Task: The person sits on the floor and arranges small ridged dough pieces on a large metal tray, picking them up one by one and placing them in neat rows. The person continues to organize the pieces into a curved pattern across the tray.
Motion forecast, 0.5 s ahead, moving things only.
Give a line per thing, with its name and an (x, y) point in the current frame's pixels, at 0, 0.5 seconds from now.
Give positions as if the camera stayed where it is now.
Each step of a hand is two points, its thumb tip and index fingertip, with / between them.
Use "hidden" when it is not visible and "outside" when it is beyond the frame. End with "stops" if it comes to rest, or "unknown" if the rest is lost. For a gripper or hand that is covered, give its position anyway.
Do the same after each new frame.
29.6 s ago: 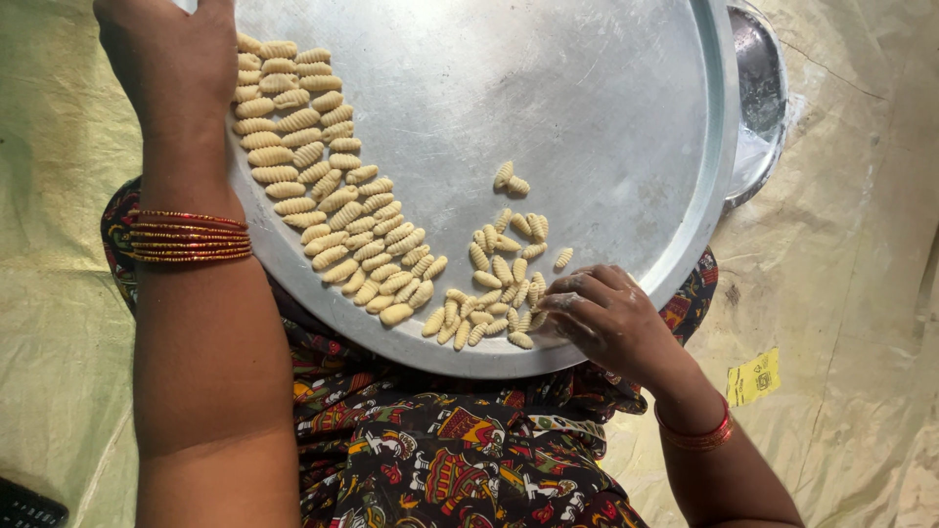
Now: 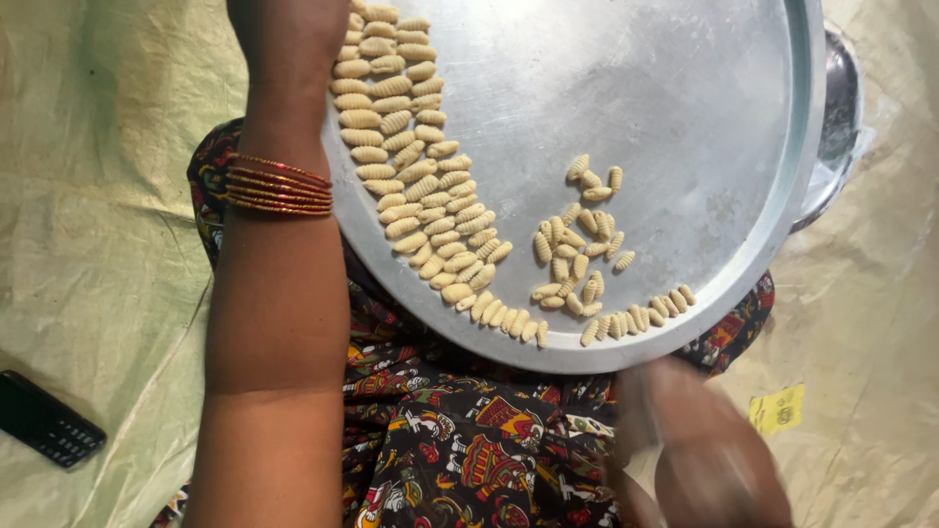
right hand: (614, 346)/(621, 327) (631, 415)/(641, 399)

